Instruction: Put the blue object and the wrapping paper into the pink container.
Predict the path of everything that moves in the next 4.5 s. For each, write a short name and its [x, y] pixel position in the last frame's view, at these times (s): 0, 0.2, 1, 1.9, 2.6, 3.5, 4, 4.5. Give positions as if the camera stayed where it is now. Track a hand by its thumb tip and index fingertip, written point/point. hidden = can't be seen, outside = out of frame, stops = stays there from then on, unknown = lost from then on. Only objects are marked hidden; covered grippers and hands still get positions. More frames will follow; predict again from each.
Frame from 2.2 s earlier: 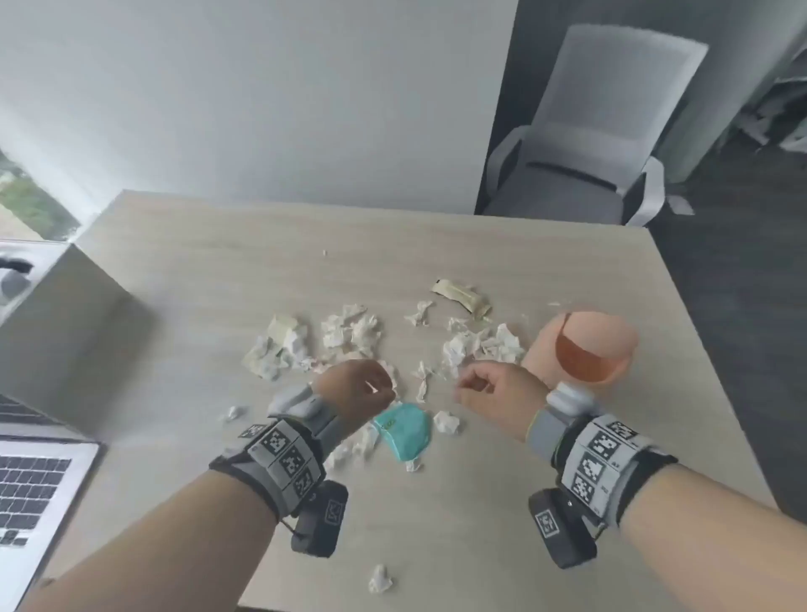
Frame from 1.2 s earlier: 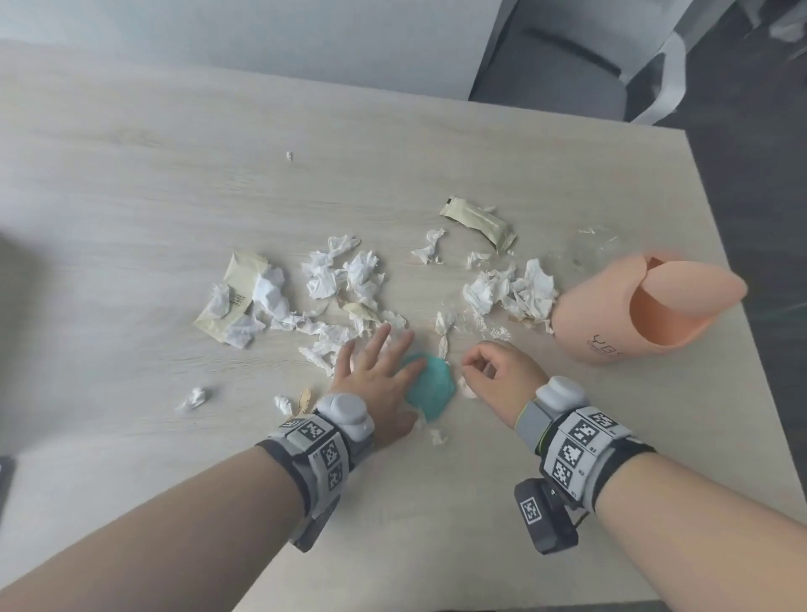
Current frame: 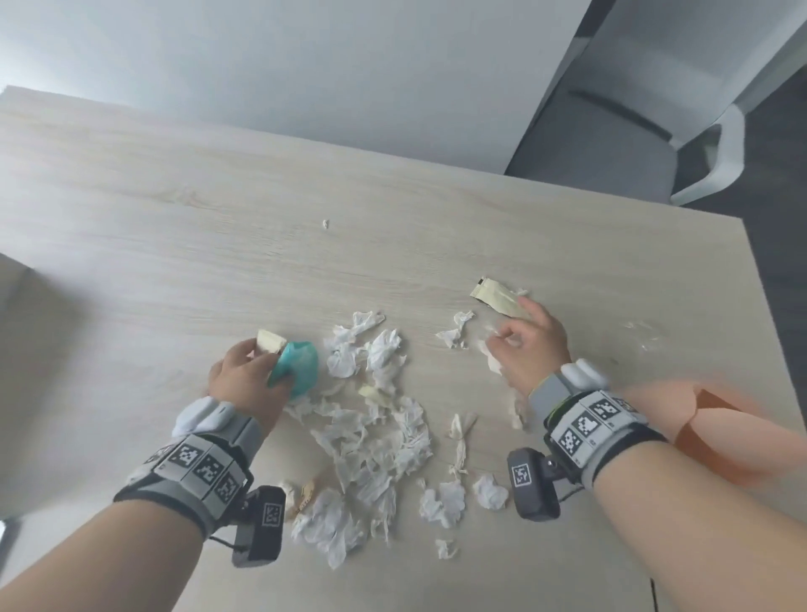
teal blue face mask: [295, 367] [294, 364] [418, 365] [560, 432] [621, 497] [643, 493] [711, 496] [783, 500]
long narrow beige wrapper: [499, 298] [500, 297] [486, 365] [592, 446] [623, 455] [636, 484] [647, 503] [688, 465]
wide flat beige wrapper: [270, 342] [267, 337] [421, 436] [558, 541] [615, 585] [689, 547] [705, 550] [766, 515]
left hand: [285, 373]/[283, 376] [282, 369]/[279, 378] [423, 395]/[411, 357] [570, 475]/[590, 464] [625, 517]/[641, 515] [670, 518]/[677, 500] [675, 524]/[683, 511] [740, 506]/[734, 489]
right hand: [491, 342]/[495, 351] [501, 329]/[507, 339] [494, 413]/[508, 396] [612, 480]/[601, 461] [656, 529]/[647, 485] [744, 552]/[734, 508] [756, 551]/[747, 550] [788, 515]/outside

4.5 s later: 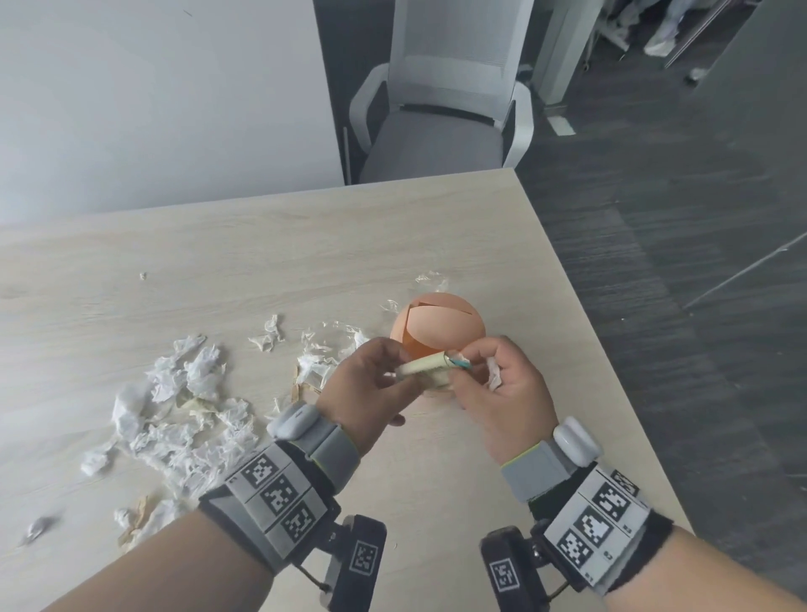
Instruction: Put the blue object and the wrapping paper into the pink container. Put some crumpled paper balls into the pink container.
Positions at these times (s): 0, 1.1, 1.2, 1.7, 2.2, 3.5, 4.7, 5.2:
bunch of crumpled white paper: [328, 355] [335, 353] [358, 358] [360, 359] [330, 368] [283, 369] [248, 452] [296, 419]
left hand: [424, 377]/[412, 365] [385, 376]/[390, 350] [353, 373]/[363, 359] [328, 374]/[332, 342] [215, 370]/[226, 355] [227, 452]/[227, 421] [218, 451]/[241, 416] [298, 430]/[284, 428]
right hand: [448, 370]/[459, 367] [460, 397]/[446, 384] [450, 408]/[434, 394] [358, 353]/[363, 331] [359, 331]/[375, 315] [217, 467]/[205, 449] [280, 443]/[270, 427] [317, 413]/[328, 405]

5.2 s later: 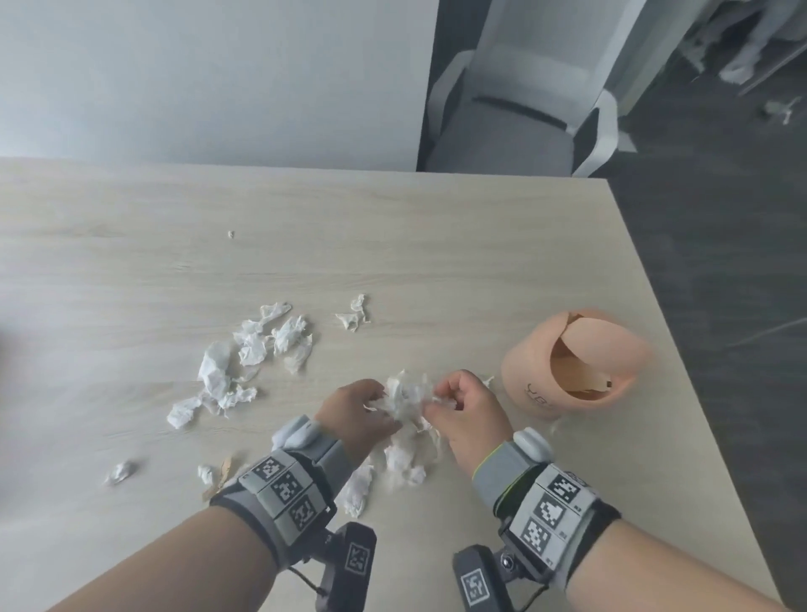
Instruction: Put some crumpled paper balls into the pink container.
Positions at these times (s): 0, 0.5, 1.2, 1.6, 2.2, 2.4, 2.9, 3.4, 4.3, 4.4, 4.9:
pink swing-lid container: [575, 363] [575, 363] [575, 363] [575, 363] [575, 363] [575, 363] [575, 363] [575, 363] [574, 352] [575, 339] [568, 350]
bunch of crumpled white paper: [407, 406] [501, 405] [581, 385] [583, 410] [590, 421] [591, 396] hidden hidden hidden hidden hidden
left hand: [398, 416]/[390, 413] [476, 419]/[494, 402] [558, 395]/[576, 400] [557, 388]/[568, 387] [583, 426]/[583, 410] [577, 393]/[561, 394] [569, 430]/[572, 405] [547, 428]/[580, 398] [563, 396]/[548, 387] [569, 382]/[554, 370] [518, 368]/[523, 344]
right hand: [423, 403]/[437, 397] [511, 402]/[522, 401] [596, 400]/[590, 382] [605, 410]/[577, 391] [590, 417]/[579, 404] [613, 421]/[607, 403] [584, 416]/[579, 419] [601, 437]/[580, 413] [622, 464]/[604, 456] [610, 475]/[589, 453] [543, 485]/[532, 464]

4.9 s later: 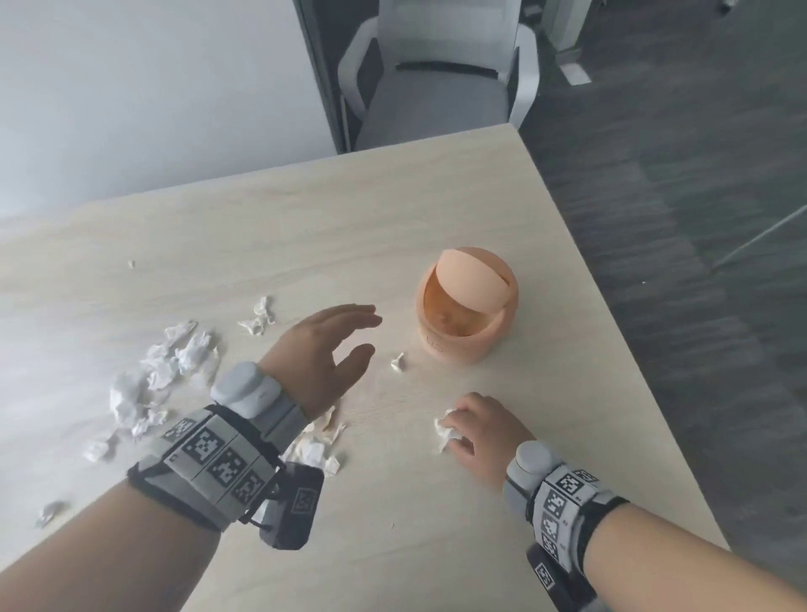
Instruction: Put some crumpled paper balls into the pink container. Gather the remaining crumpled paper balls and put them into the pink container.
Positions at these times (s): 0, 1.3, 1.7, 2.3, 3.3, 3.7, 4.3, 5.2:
pile of crumpled white paper balls: [161, 372] [192, 350] [196, 407] [195, 437] [234, 444] [236, 443] [248, 442] [262, 435]
left hand: [371, 345]/[382, 318] [205, 400]/[188, 345] [141, 344]/[132, 311] [161, 289]/[145, 260] [95, 467]/[47, 452] [205, 433]/[191, 393] [207, 462]/[171, 424] [238, 501]/[232, 443]
right hand: [460, 452]/[445, 433] [206, 418]/[219, 364] [209, 345]/[219, 302] [188, 432]/[178, 394] [255, 403]/[273, 353] [213, 447]/[204, 398] [283, 500]/[294, 402] [293, 466]/[287, 428]

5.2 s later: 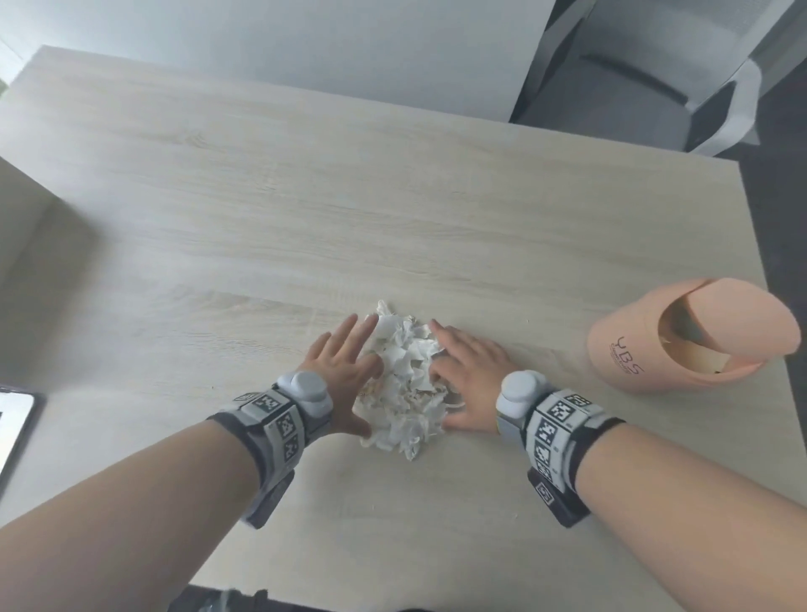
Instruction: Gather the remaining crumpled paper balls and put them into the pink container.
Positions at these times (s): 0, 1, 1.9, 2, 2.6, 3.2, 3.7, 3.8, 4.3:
pink swing-lid container: [690, 336] [690, 336] [690, 336] [690, 336] [670, 326] [659, 325] [664, 329] [661, 329] [666, 324]
pile of crumpled white paper balls: [403, 379] [517, 375] [705, 343] [710, 349] [678, 359] hidden hidden hidden hidden
left hand: [374, 433]/[376, 375] [518, 383]/[535, 366] [700, 354]/[704, 336] [697, 358]/[697, 343] [672, 352]/[675, 356] [648, 376]/[679, 368] [625, 342]/[672, 348] [610, 326]/[650, 320] [661, 352]/[688, 358]
right hand: [439, 422]/[437, 382] [523, 387]/[538, 382] [760, 375]/[759, 363] [784, 374]/[790, 361] [745, 359]/[764, 325] [738, 370]/[745, 334] [747, 373]/[750, 328] [743, 374]/[753, 330] [736, 375]/[746, 328]

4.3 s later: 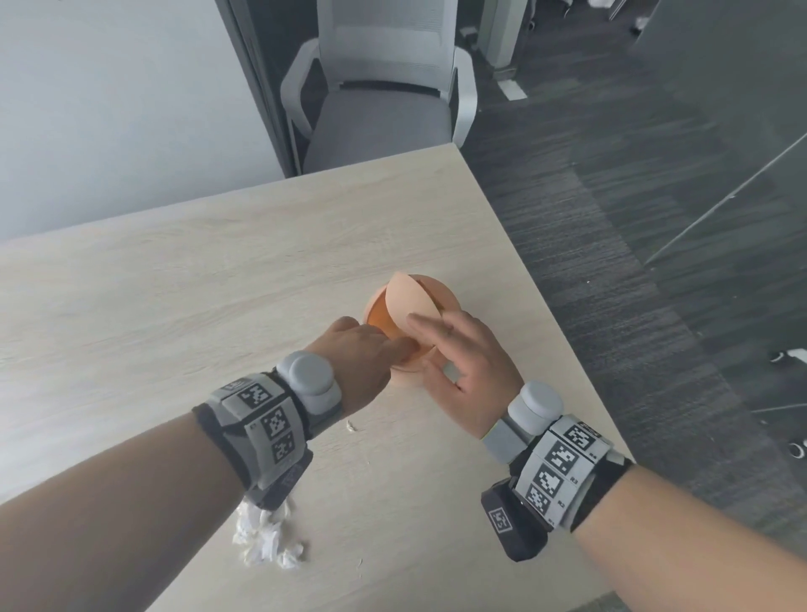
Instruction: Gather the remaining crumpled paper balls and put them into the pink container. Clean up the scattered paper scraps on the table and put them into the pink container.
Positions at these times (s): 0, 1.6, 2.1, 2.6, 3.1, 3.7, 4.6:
small clump of white paper scraps: [267, 534] [267, 534] [267, 534] [258, 510] [251, 477] [240, 478] [332, 375]
left hand: [385, 358]/[413, 350] [416, 388]/[412, 354] [372, 381]/[387, 362] [246, 515]/[225, 452] [265, 514]/[247, 480] [244, 477]/[252, 467] [335, 365]/[328, 356]
right hand: [431, 356]/[415, 316] [418, 365]/[405, 322] [419, 360]/[419, 316] [356, 447]/[344, 438] [324, 460]/[324, 465] [253, 485]/[250, 492] [367, 373]/[360, 375]

